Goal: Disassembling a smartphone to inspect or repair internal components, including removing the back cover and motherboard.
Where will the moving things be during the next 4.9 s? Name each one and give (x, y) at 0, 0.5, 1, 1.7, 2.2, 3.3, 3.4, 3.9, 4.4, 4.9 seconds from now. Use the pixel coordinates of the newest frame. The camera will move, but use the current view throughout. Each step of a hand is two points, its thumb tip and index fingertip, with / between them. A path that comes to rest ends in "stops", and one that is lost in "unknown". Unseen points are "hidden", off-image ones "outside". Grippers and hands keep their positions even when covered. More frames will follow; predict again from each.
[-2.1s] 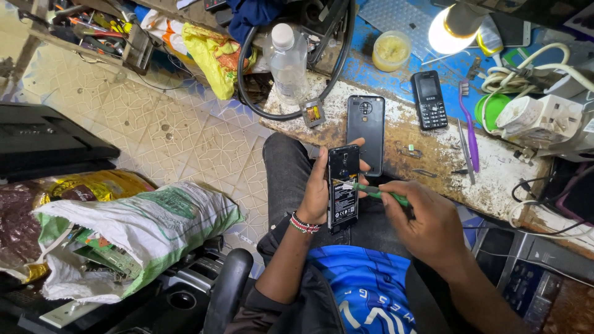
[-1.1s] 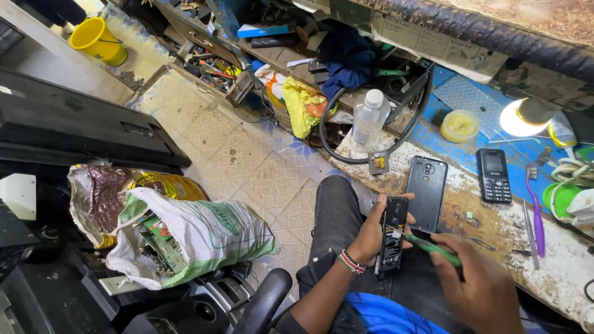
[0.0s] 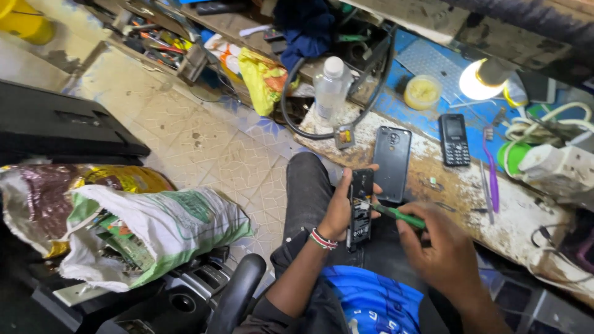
opened Nokia smartphone: (360, 208) (359, 206) (361, 206) (367, 210) (367, 210) (370, 211) (371, 212) (372, 209) (370, 211) (357, 206)
green screwdriver: (396, 214) (396, 214) (419, 196) (405, 193) (446, 215) (439, 199) (434, 202) (389, 225) (411, 205) (420, 179)
black plastic motherboard cover: (362, 183) (360, 181) (361, 181) (369, 186) (369, 186) (371, 186) (373, 187) (375, 187) (374, 189) (356, 182)
small blue fingerprint sensor: hidden (360, 191) (362, 192) (369, 197) (368, 197) (371, 198) (372, 198) (374, 200) hidden hidden
left hand: (349, 169)/(378, 167) (345, 167)/(374, 168) (341, 166)/(385, 167) (351, 169)/(395, 176) (350, 169)/(398, 175) (352, 170)/(397, 175) (354, 170)/(401, 174) (356, 171)/(393, 169) (360, 178)/(396, 177) (334, 168)/(381, 168)
right hand: (402, 225)/(402, 212) (397, 221)/(394, 212) (428, 201)/(426, 190) (422, 206)/(415, 185) (406, 214)/(394, 202) (404, 210)/(390, 197) (402, 209)/(393, 198) (375, 209)/(379, 199) (381, 205)/(381, 206) (404, 188)/(407, 184)

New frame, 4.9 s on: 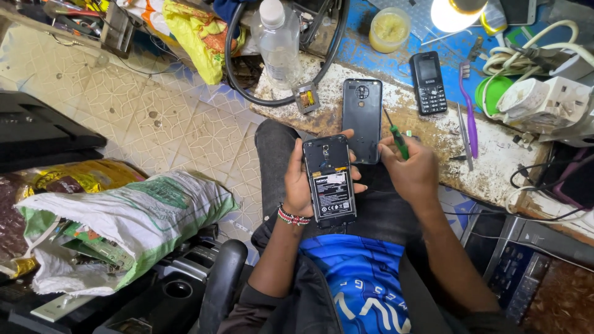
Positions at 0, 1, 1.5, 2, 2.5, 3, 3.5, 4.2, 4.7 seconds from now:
opened Nokia smartphone: (330, 180) (337, 189) (339, 185) (337, 185) (348, 187) stops
green screwdriver: (396, 135) (415, 178) (403, 184) (409, 162) (391, 152) (391, 153) (405, 166) (408, 158) (412, 166)
black plastic motherboard cover: (326, 153) (336, 165) (337, 161) (335, 160) (353, 165) (351, 167) (345, 170) (351, 173) (357, 174)
left hand: (299, 141)/(352, 133) (311, 153)/(367, 153) (314, 149)/(363, 142) (312, 150)/(364, 145) (334, 156)/(376, 141) (332, 178)/(327, 159) (318, 152)/(373, 155) (326, 152)/(379, 153) (321, 175)/(336, 159)
right hand: (380, 149)/(384, 143) (380, 183)/(368, 167) (376, 196)/(362, 170) (380, 181)/(361, 165) (363, 167)/(362, 169) (364, 164)/(365, 176) (365, 173)/(364, 177) (364, 173)/(368, 176) (369, 176)/(371, 175)

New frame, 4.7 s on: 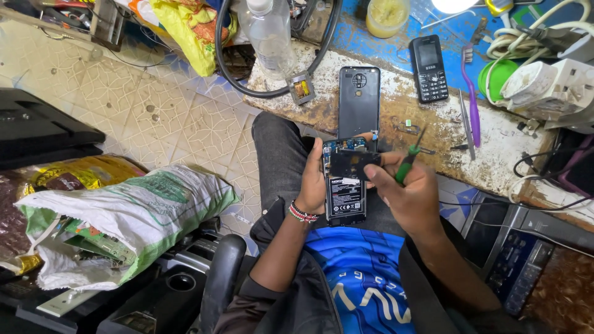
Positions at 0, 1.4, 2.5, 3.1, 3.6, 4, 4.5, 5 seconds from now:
green screwdriver: (411, 155) (417, 119) stops
black plastic motherboard cover: (354, 165) (379, 118) stops
left hand: (318, 166)/(333, 150) (307, 141)/(370, 138) (359, 185)/(373, 154) (357, 188)/(370, 158) (351, 175)/(369, 159) (357, 180)/(367, 162) (354, 181)/(371, 158) (354, 183)/(365, 169)
right hand: (366, 167)/(370, 165) (424, 138)/(428, 114) (361, 204)/(355, 223) (364, 207)/(356, 221) (375, 190)/(373, 202) (366, 171)/(362, 164) (366, 171)/(362, 164) (369, 180)/(367, 174)

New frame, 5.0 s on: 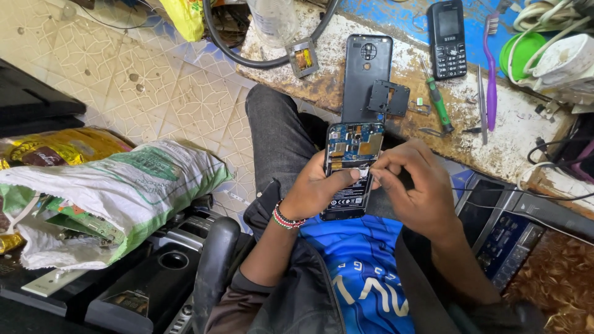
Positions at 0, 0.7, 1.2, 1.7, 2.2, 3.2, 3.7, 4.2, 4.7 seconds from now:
opened Nokia smartphone: (351, 170) (355, 174) (359, 172) stops
left hand: (358, 170)/(370, 155) (363, 178)/(374, 162) (361, 179)/(375, 171) (365, 177)/(381, 169) (366, 173)/(381, 166) (331, 151)/(351, 126) (330, 155)/(346, 137) (333, 154)/(342, 140) (338, 150)/(326, 173)
right hand: (374, 168)/(372, 161) (376, 171)/(377, 149) (376, 171)/(375, 153) (378, 170)/(376, 157) (378, 166)/(377, 156) (363, 180)/(357, 205) (362, 181)/(358, 201) (364, 182)/(360, 204) (366, 194)/(355, 182)

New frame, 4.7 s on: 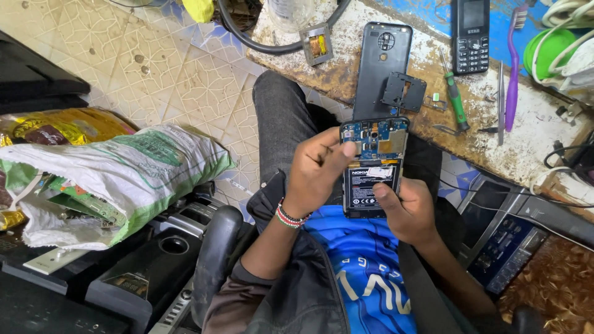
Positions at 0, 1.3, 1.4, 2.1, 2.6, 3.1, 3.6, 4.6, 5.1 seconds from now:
opened Nokia smartphone: (373, 167) (345, 190) (346, 192) (350, 204) (352, 188) (357, 175) (352, 175) stops
left hand: (353, 144)/(338, 167) (288, 143)/(381, 115) (286, 146)/(382, 111) (310, 208)/(383, 129) (340, 174)/(364, 109) (358, 153)/(358, 110) (359, 154)/(354, 116) (364, 152)/(353, 125) (363, 151)/(350, 126)
right hand: (377, 191)/(365, 178) (359, 199)/(353, 214) (362, 192)/(360, 218) (365, 202)/(362, 210) (360, 179)/(353, 208) (373, 176)/(367, 170) (370, 172)/(364, 170) stops

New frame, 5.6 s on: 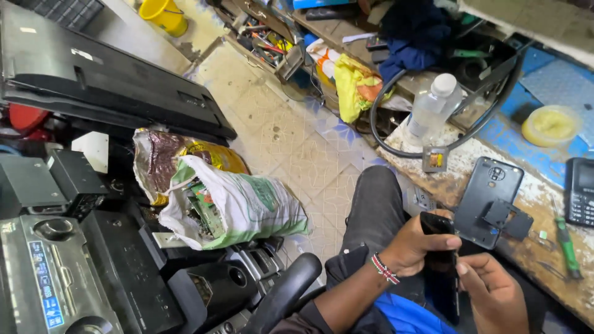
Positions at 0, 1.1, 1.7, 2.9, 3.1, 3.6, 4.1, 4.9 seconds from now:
left hand: (461, 240)/(437, 232) (465, 252)/(444, 243) (463, 252)/(447, 245) (464, 252)/(440, 245) stops

